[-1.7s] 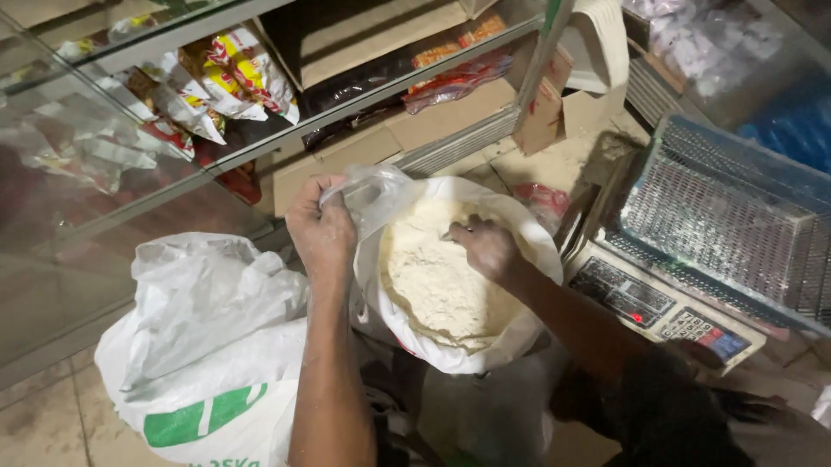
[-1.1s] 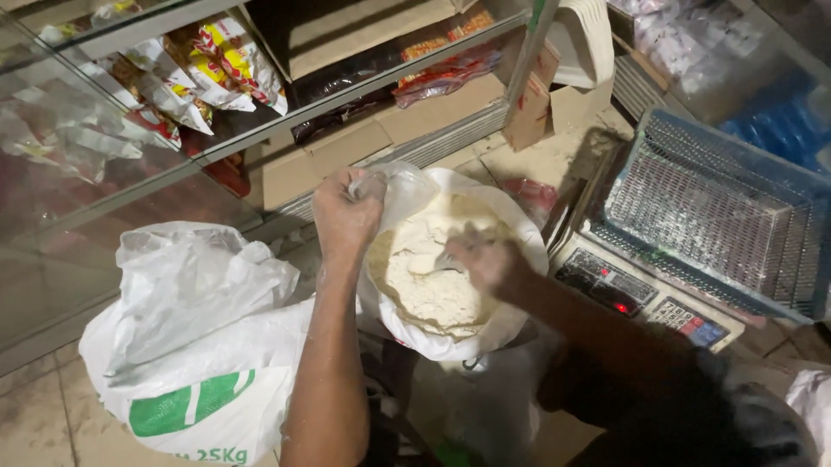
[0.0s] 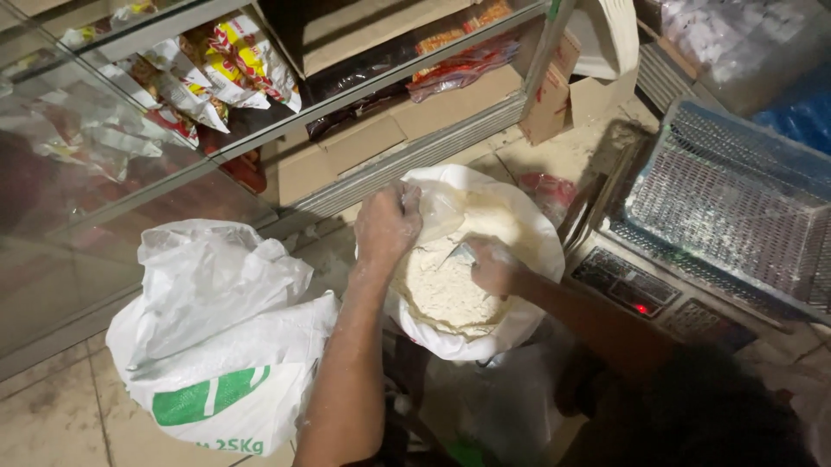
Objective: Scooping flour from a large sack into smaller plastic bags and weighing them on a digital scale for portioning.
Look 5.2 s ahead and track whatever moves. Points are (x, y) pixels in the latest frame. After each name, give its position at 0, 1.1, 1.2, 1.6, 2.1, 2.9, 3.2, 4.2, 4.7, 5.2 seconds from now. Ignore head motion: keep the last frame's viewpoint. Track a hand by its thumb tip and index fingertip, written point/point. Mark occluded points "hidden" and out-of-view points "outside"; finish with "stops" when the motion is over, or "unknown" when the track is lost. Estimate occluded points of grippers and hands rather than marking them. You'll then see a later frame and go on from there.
small clear plastic bag: (438, 211) (487, 227) (485, 223) (459, 216) (438, 193) (435, 188) (429, 185) (427, 189) (433, 193) (438, 198)
metal scoop: (461, 254) (500, 198) (495, 193) (471, 190) (521, 160) (461, 264) (467, 225) (479, 231) (448, 260) (492, 246)
left hand: (419, 197)/(417, 204) (466, 189)/(471, 192) (465, 185)/(471, 189) (444, 190)/(451, 178) (408, 179)/(416, 170) (404, 177)/(413, 170) (395, 173)/(402, 165) (398, 174)/(408, 178) (410, 181)/(415, 186) (408, 185)/(415, 187)
right hand: (472, 264)/(463, 239) (522, 187)/(522, 172) (523, 197)/(519, 171) (500, 200)/(488, 176) (540, 173)/(539, 150) (482, 263)/(474, 238) (484, 230)/(475, 214) (491, 233)/(489, 215) (459, 268)/(452, 242) (518, 232)/(506, 206)

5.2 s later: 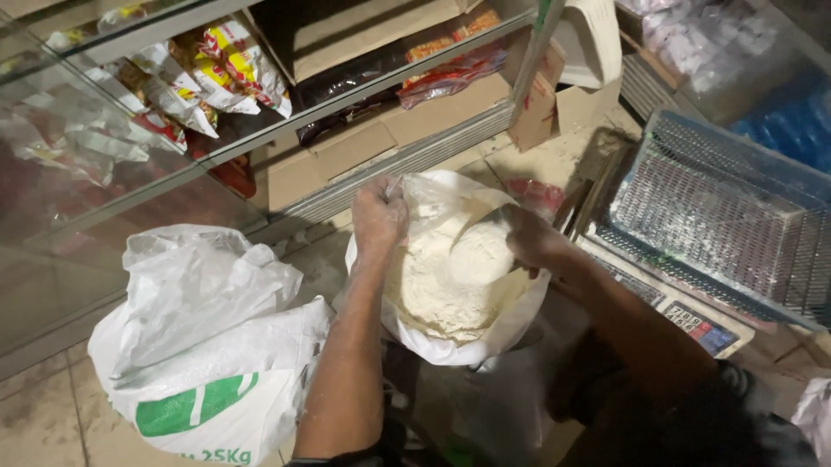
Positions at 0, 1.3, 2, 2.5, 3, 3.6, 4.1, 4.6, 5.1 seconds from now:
small clear plastic bag: (427, 202) (439, 205) (430, 204) (433, 203) (435, 205) (438, 203) (448, 214) (408, 211) (420, 200)
metal scoop: (480, 250) (489, 178) (476, 265) (459, 276) (450, 257) (499, 243) (454, 183) (402, 187) (501, 208)
left hand: (397, 190)/(404, 192) (410, 185)/(412, 189) (404, 180)/(408, 186) (401, 181)/(407, 190) (405, 182)/(411, 192) (408, 182)/(415, 193) (414, 184)/(420, 185) (392, 199)/(389, 200) (395, 197)/(394, 197)
right hand: (506, 236)/(494, 210) (493, 189)/(501, 190) (490, 269)/(482, 241) (475, 283)/(472, 262) (461, 267)/(451, 242) (521, 235)/(510, 196) (483, 183)/(477, 162) (416, 185)/(412, 171) (517, 205)/(515, 176)

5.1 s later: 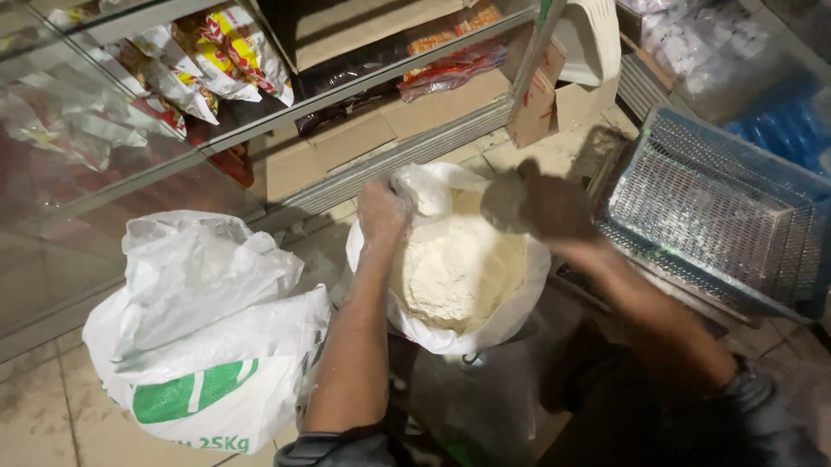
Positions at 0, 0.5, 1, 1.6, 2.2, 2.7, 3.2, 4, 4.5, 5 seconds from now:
small clear plastic bag: (423, 193) (425, 194) (427, 193) (430, 193) (431, 195) (433, 194) (436, 197) (418, 215) (423, 202) (428, 206)
metal scoop: (504, 202) (459, 261) (413, 258) (449, 273) (467, 251) (442, 273) (491, 239) (410, 181) (479, 154) (470, 262)
left hand: (399, 189)/(397, 189) (394, 178)/(399, 185) (398, 180)/(402, 186) (399, 176)/(404, 187) (400, 180)/(403, 189) (405, 182)/(410, 190) (408, 182)/(413, 193) (400, 192)/(399, 198) (397, 197)/(393, 206) (404, 194)/(399, 203)
right hand: (520, 199)/(518, 170) (478, 271)/(466, 247) (431, 259)/(412, 251) (467, 270)/(459, 253) (480, 255)/(478, 242) (460, 279)/(450, 258) (503, 228)/(511, 207) (428, 166)/(423, 153) (474, 174)/(499, 145) (476, 258)/(477, 245)

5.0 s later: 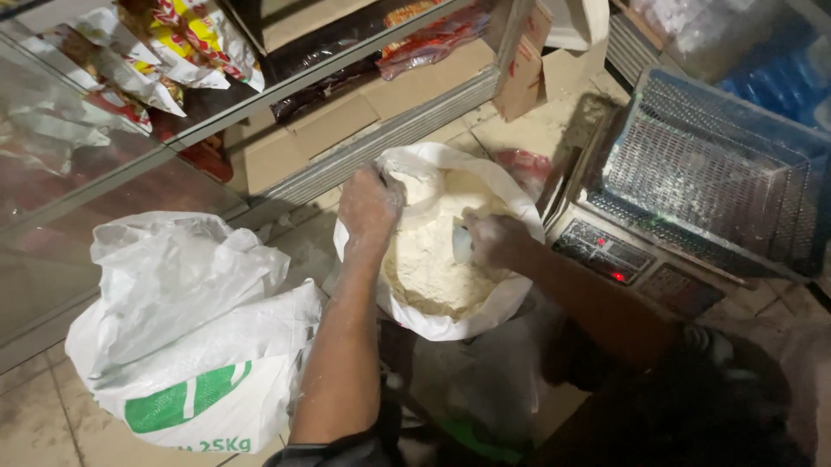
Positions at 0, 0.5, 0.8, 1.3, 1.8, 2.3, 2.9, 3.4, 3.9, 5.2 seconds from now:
metal scoop: (462, 243) (448, 255) (448, 230) (448, 230) (474, 214) (453, 234) (448, 238) (493, 186) (421, 165) (498, 236)
right hand: (467, 238)/(469, 224) (455, 279)/(460, 270) (459, 246)/(456, 220) (464, 231)/(449, 215) (485, 219)/(477, 202) (477, 247)/(466, 224) (464, 257)/(460, 228) (528, 185)/(521, 166) (447, 157)/(446, 145) (483, 198)/(483, 178)

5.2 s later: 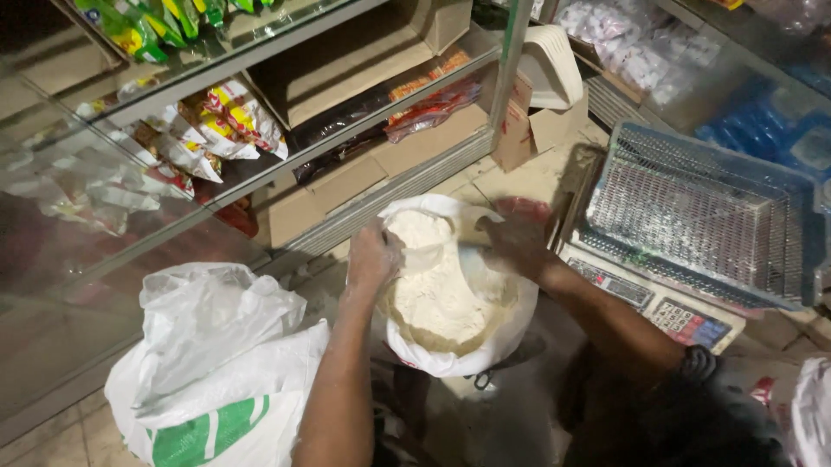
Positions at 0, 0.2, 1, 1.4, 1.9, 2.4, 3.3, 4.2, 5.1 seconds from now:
small clear plastic bag: (419, 237) (421, 236) (419, 239) (417, 239) (415, 242) (411, 245) (432, 226) (451, 221) (445, 219)
metal scoop: (480, 266) (475, 282) stops
left hand: (387, 233)/(386, 229) (393, 235)/(389, 233) (386, 236)/(377, 236) (388, 236)/(381, 235) (390, 243)/(381, 238) (380, 230)/(373, 227) (389, 195)/(404, 216) (399, 247)/(418, 260) (401, 217)/(433, 212)
right hand: (478, 239)/(477, 221) (461, 229)/(461, 232) (453, 224)/(453, 231) (455, 207)/(454, 204) (446, 230)/(436, 235) (444, 239)/(445, 246) (437, 200)/(444, 208) (446, 194)/(447, 200) (450, 202)/(459, 214)

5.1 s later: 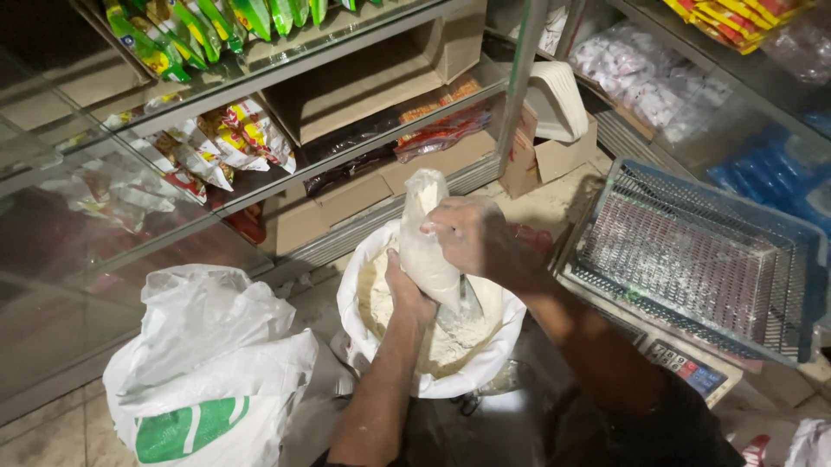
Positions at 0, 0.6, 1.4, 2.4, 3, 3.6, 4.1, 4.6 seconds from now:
small clear plastic bag: (427, 243) (437, 253) (423, 232) (445, 264) (460, 261) (665, 201) (702, 256) (690, 267)
left hand: (388, 238)/(423, 235) (391, 266)/(394, 268) (406, 258)/(426, 262) (415, 204)/(413, 215) (425, 230)/(411, 229) (642, 145)/(650, 149) (690, 217)/(683, 229) (681, 253)/(658, 245)
right hand: (426, 228)/(434, 240) (435, 224)/(437, 236) (418, 217)/(422, 234) (475, 243)/(474, 251) (495, 252)/(506, 264) (743, 213)/(732, 221) (758, 273)/(738, 274) (718, 264)/(714, 283)

